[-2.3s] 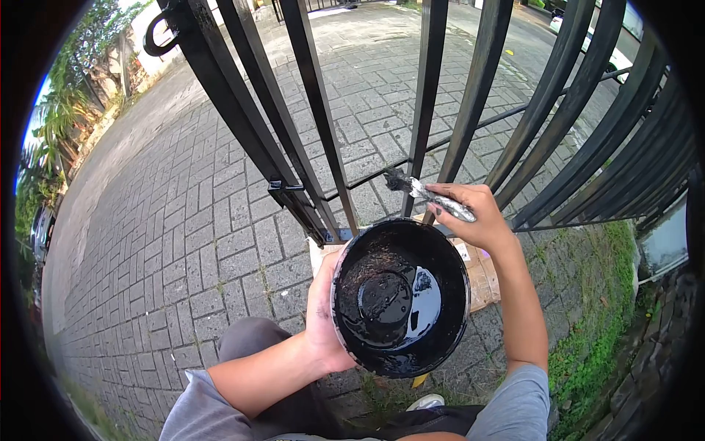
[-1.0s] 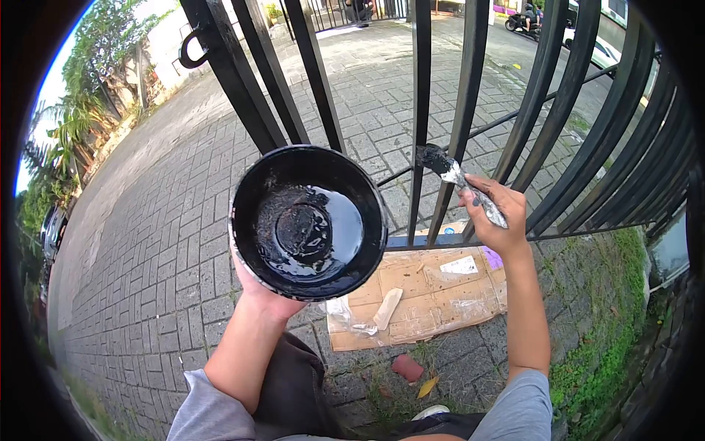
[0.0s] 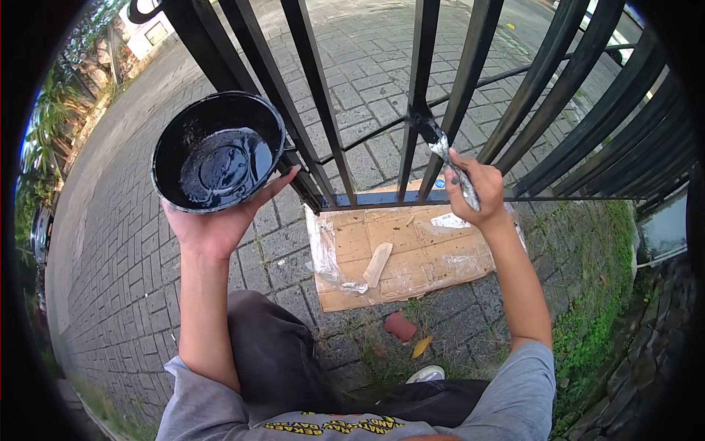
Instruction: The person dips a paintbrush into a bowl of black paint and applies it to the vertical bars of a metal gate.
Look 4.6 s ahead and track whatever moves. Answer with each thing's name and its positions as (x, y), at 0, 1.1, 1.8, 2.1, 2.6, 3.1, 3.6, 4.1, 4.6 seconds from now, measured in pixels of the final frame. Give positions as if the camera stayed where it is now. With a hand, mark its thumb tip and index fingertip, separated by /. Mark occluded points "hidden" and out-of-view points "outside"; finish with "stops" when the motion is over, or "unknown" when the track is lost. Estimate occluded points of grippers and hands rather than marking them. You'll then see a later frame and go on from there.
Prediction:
black paint bowl: (218, 152) (220, 157) (218, 161) (225, 161) (224, 160) (223, 159) (222, 159) (230, 161) (237, 172)
paint-stained paintbrush: (445, 155) (439, 157) (419, 202) (431, 179) (426, 185) (418, 185) (416, 195) (424, 165) (418, 174)
right hand: (450, 173)/(451, 156) (440, 175)/(439, 143) (425, 215)/(421, 200) (431, 193)/(434, 172) (423, 202)/(423, 182) (418, 202)/(420, 183) (418, 212)/(418, 193) (426, 167)/(424, 166) (421, 194)/(417, 176)

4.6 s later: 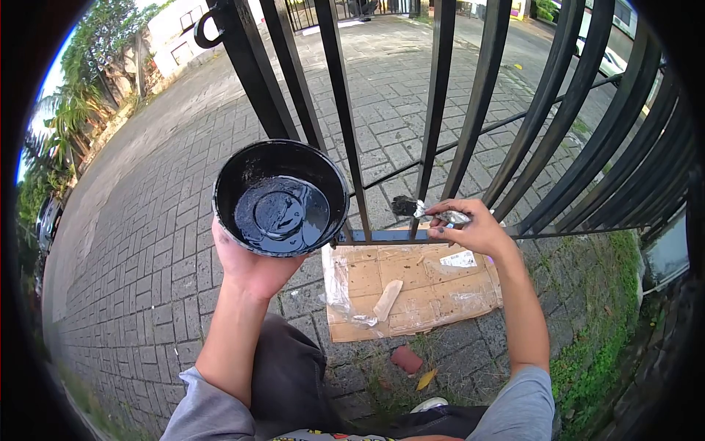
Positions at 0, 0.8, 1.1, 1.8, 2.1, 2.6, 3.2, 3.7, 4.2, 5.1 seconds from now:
paint-stained paintbrush: (431, 213) (449, 182) (449, 182) (471, 192) (461, 221) (463, 198) (453, 179) (423, 208) (446, 189) (478, 158)
right hand: (433, 230)/(430, 214) (475, 193)/(472, 177) (475, 194)/(479, 188) (483, 193)/(485, 191) (462, 208)/(467, 209) (470, 196)/(482, 194) (460, 192)/(456, 175) (425, 220)/(422, 203) (454, 197)/(461, 192) (477, 163)/(484, 175)

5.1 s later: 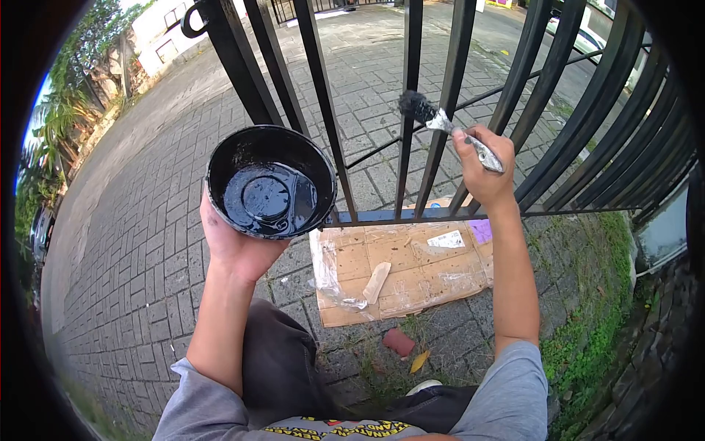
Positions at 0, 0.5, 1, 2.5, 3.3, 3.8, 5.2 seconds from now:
black paint bowl: (272, 182) (269, 183) (267, 189) (255, 189) (242, 184) (248, 189) (255, 185)
paint-stained paintbrush: (453, 130) (445, 129) (437, 126) (380, 121) (385, 204) (390, 211) (405, 235)
left hand: (221, 169)/(271, 152) (221, 169)/(268, 150) (218, 173)/(264, 156) (206, 180)/(254, 161) (196, 185)/(241, 161) (199, 188)/(239, 164) (213, 183)/(254, 163)
right hand: (452, 135)/(460, 148) (442, 134)/(455, 149) (433, 140)/(445, 150) (380, 144)/(398, 140) (377, 218)/(391, 214) (386, 220)/(398, 219) (403, 238)/(411, 240)

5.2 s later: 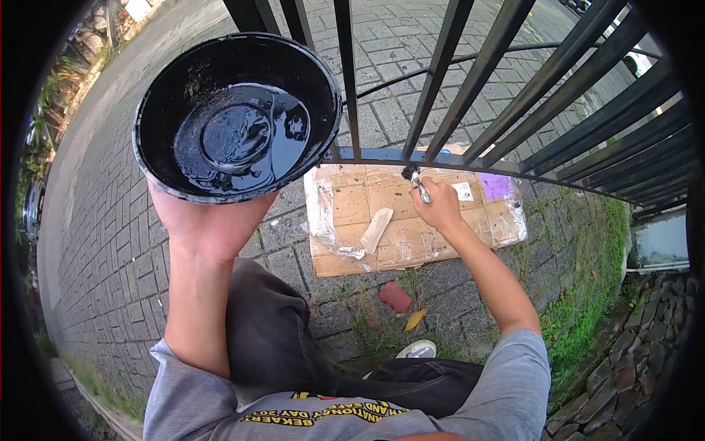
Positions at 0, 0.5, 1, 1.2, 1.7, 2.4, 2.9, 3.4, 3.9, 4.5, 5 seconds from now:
black paint bowl: (238, 118) (240, 112) (248, 114) (248, 122) (267, 125) (307, 167) (305, 155) (314, 165) (327, 185) (325, 202) (329, 202)
paint-stained paintbrush: (418, 184) (419, 161) (416, 165) (408, 177) (401, 147) (367, 179) (417, 125) (416, 122) (389, 171) (389, 229) (407, 165)
left hand: (178, 120)/(237, 88) (172, 112)/(240, 75) (171, 109)/(248, 72) (170, 110)/(248, 73) (176, 107)/(250, 71) (233, 110)/(304, 106) (224, 106)/(311, 79) (228, 103)/(308, 78) (253, 114)/(333, 103) (260, 116)/(330, 109) (266, 113)/(339, 103)
right hand: (416, 188)/(424, 190) (415, 181)/(425, 180) (417, 185)/(427, 183) (405, 190)/(417, 188) (450, 188)/(449, 148) (355, 202)/(358, 163) (444, 158)/(427, 97) (433, 151)/(421, 91) (400, 195)/(395, 130) (410, 272)/(410, 189) (438, 205)/(432, 128)

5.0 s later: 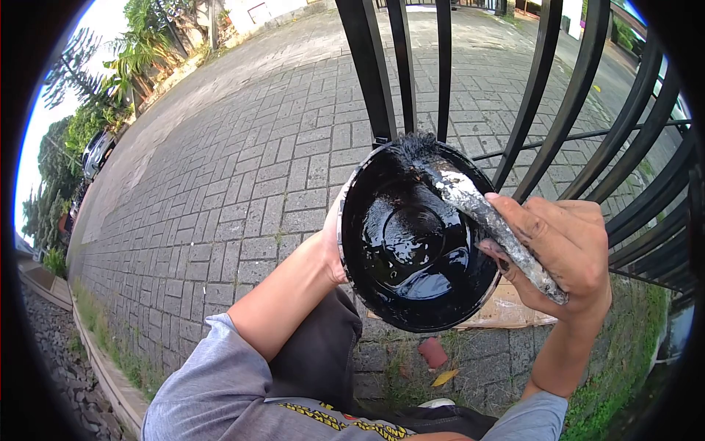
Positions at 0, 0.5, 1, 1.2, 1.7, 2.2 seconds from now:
black paint bowl: (421, 235) (427, 237) (407, 205) (392, 175) (385, 172) (360, 151)
paint-stained paintbrush: (480, 213) (453, 238) (552, 225) (633, 174) (550, 188) (510, 216)
left hand: (390, 162)/(443, 168) (393, 171)/(451, 193) (356, 149)/(414, 152) (340, 146)/(399, 146) (334, 148)/(389, 146) (328, 132)/(389, 124)
right hand: (495, 244)/(497, 192) (471, 265)/(469, 220) (566, 254)/(574, 219) (649, 192)/(635, 187) (549, 198)/(555, 197) (506, 232)/(515, 226)

